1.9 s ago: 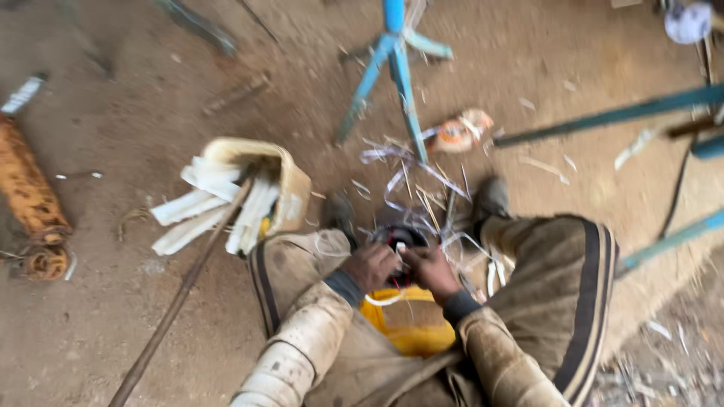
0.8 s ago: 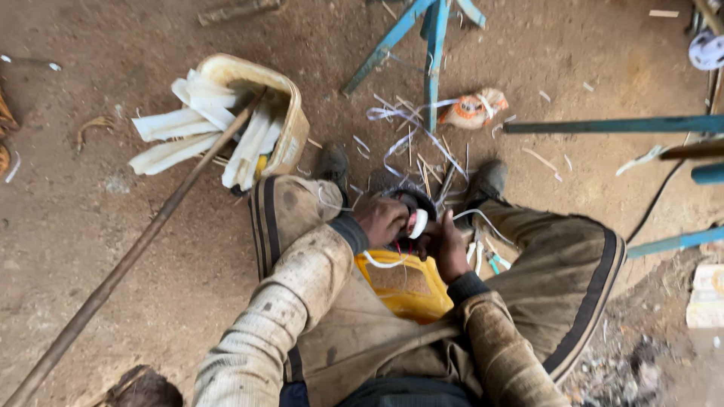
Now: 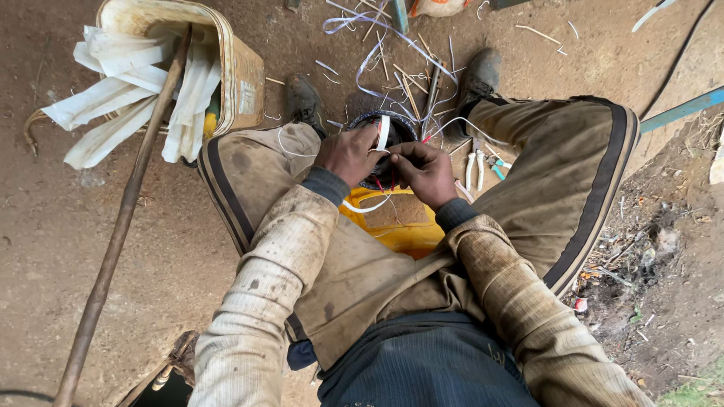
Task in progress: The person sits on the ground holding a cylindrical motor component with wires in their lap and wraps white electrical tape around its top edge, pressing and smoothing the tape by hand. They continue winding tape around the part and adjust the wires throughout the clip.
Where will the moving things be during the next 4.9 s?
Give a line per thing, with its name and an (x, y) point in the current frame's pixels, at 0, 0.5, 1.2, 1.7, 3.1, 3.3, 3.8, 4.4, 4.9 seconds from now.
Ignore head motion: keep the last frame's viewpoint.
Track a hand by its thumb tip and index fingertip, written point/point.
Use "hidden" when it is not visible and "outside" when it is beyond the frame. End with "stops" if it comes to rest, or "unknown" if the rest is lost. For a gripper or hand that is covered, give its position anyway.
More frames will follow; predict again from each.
roll of white electrical tape: (382, 132) (384, 168) (384, 135) (381, 130) (384, 128) (376, 125) (389, 155) (391, 110) (386, 139)
thin white lead wire: (308, 156) (313, 157) (307, 158) (302, 158) (303, 160) (300, 160) (317, 151) (313, 136) (312, 143)
left hand: (382, 155)/(371, 133) (379, 160)/(388, 150) (393, 151)/(383, 137) (392, 129)/(384, 148) (396, 138)/(388, 133) (387, 130)/(386, 137) (394, 165)/(391, 146) (395, 127)/(383, 85) (389, 143)/(386, 113)
right hand: (395, 158)/(391, 155) (397, 156)/(393, 151) (394, 162)/(392, 155) (387, 156)/(392, 159) (390, 155)/(390, 154) (393, 151)/(390, 148) (396, 138)/(393, 136) (394, 128)/(396, 134) (398, 138)/(396, 140)

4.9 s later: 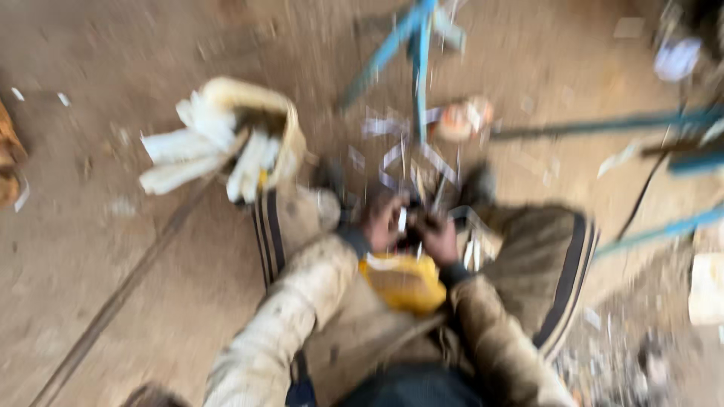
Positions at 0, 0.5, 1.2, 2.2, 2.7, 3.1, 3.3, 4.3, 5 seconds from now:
roll of white electrical tape: (402, 219) (400, 208) (395, 226) (399, 226) (396, 213) (407, 240) (399, 212) (403, 225) (403, 210)
left hand: (403, 223)/(405, 199) (412, 220)/(397, 203) (398, 238)/(392, 219) (402, 236)/(404, 213) (408, 226)/(399, 208) (409, 249)/(416, 228) (404, 221)/(397, 188) (398, 223)/(391, 201) (412, 223)/(395, 202)

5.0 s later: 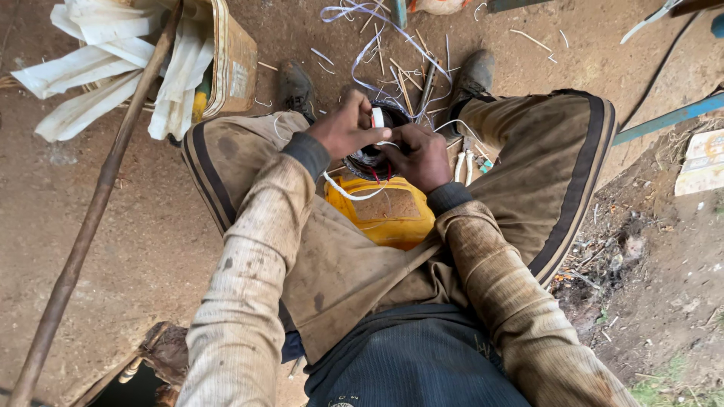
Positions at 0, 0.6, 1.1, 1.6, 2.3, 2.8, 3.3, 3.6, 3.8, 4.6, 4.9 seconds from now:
roll of white electrical tape: (377, 119) (368, 132) (376, 124) (366, 115) (380, 118) (370, 117) (382, 118) (383, 115) (368, 113) (377, 122) (370, 112)
thin white lead wire: (285, 140) (298, 144) (303, 144) (294, 145) (304, 140) (300, 153) (302, 148) (302, 146) (298, 147) (306, 141) (305, 137)
left hand: (388, 135)/(367, 110) (382, 150)/(379, 118) (376, 134)/(368, 93) (382, 130)/(380, 110) (384, 135)/(380, 92) (385, 134)/(379, 106) (376, 131)/(363, 84) (389, 132)/(384, 109) (381, 128)/(380, 111) (383, 137)/(368, 96) (388, 125)/(352, 66)
right hand: (382, 149)/(391, 140) (388, 140)/(389, 134) (387, 144)/(387, 138) (393, 136)/(391, 128) (392, 139)/(392, 132) (393, 131)/(392, 130) (391, 137)/(391, 133) (392, 136)/(393, 130) (394, 132)/(391, 126) (394, 137)/(392, 132) (392, 130)/(389, 127)

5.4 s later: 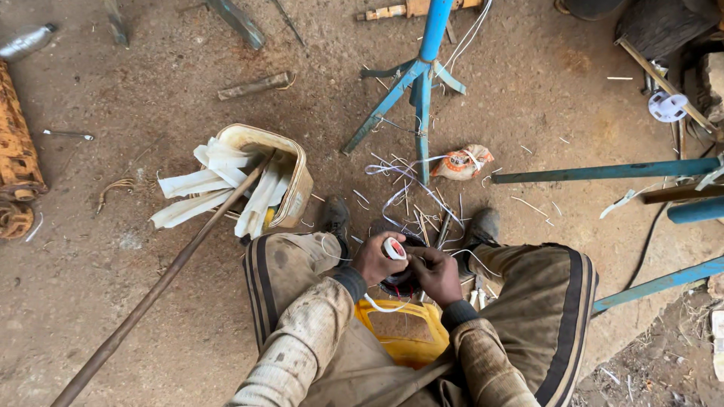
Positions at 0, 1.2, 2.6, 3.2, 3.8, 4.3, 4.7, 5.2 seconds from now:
roll of white electrical tape: (394, 249) (396, 249) (400, 272) (400, 263) (404, 246) (413, 244) (402, 273) (410, 239)
thin white lead wire: (343, 257) hidden hidden (335, 264) (338, 259) (332, 250) (325, 247) (330, 261)
left hand: (406, 263)/(403, 241) (414, 267)/(403, 243) (401, 269)/(398, 249) (392, 261)/(398, 253) (410, 266)/(402, 255) (403, 243)/(400, 251) (400, 269)/(397, 260) (402, 260)/(402, 251)
right hand: (411, 258)/(407, 251) (413, 264)/(411, 256) (413, 263)/(412, 261) (414, 264)/(412, 263) (404, 262)/(408, 255) (410, 258)/(407, 253) (423, 278)/(411, 274) (410, 249)/(407, 249)

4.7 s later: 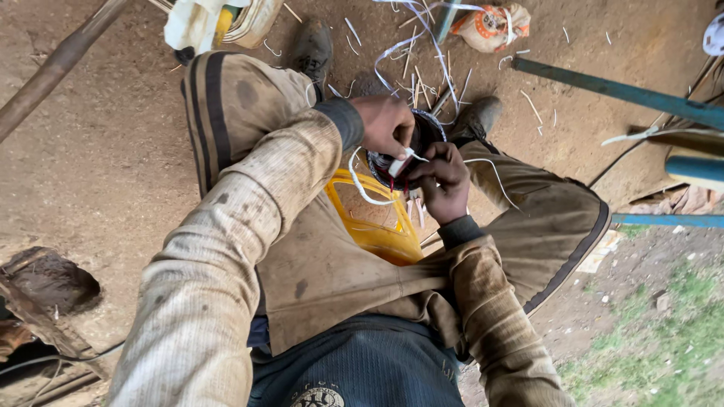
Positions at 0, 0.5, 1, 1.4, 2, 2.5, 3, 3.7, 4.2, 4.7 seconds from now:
roll of white electrical tape: (400, 163) (427, 126) (409, 147) (433, 138) (429, 138) (422, 141) (415, 168) (416, 170) (443, 141) (428, 138)
thin white lead wire: (313, 104) (317, 125) (317, 120) (316, 123) (322, 126) (322, 115) (315, 111) (316, 118) (324, 123) (329, 126)
left hand: (400, 158)/(398, 145) (407, 149)/(409, 137) (404, 163)/(390, 147) (399, 152)/(398, 154) (411, 157)/(396, 154) (411, 155)/(400, 147) (426, 150)/(405, 152) (422, 155)/(406, 150) stops
right hand: (425, 176)/(415, 170) (423, 139)/(418, 137) (430, 169)/(424, 167) (417, 156)/(418, 146) (416, 154)/(419, 150) (434, 161)/(430, 163) (416, 180)/(414, 176) (423, 181)/(418, 175) (433, 157)/(430, 149) (433, 168)/(435, 161)

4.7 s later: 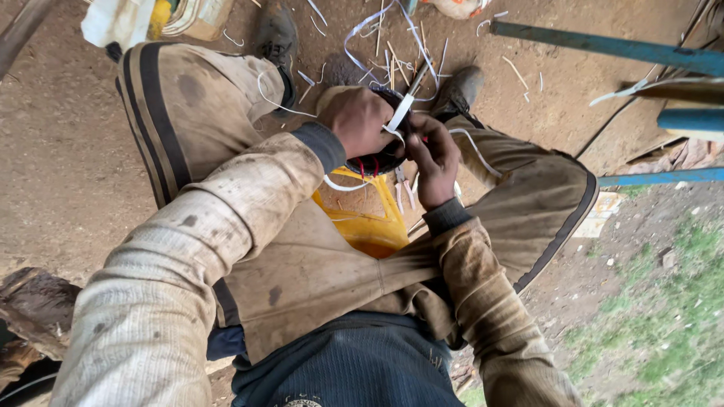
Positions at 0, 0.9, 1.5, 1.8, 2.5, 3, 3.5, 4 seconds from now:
roll of white electrical tape: (399, 113) (416, 123) (394, 124) (409, 123) (399, 125) (377, 151) (407, 128) (397, 128)
thin white lead wire: (291, 111) (288, 113) (280, 110) (287, 115) (282, 115) (269, 107) (271, 113) (278, 114)
left hand: (392, 137)/(380, 126) (394, 143)/(384, 134) (393, 148)/(383, 132) (392, 148)/(388, 137) (385, 145)/(376, 138) (379, 161)/(361, 141) (384, 129)/(373, 141) (384, 150)/(371, 140)
right hand: (407, 145)/(408, 137) (402, 137)/(398, 136) (415, 155)/(412, 156) (397, 140)/(394, 134) (389, 146)/(391, 135) (395, 172)/(392, 166) (393, 149)/(393, 139) (387, 149)/(391, 139)

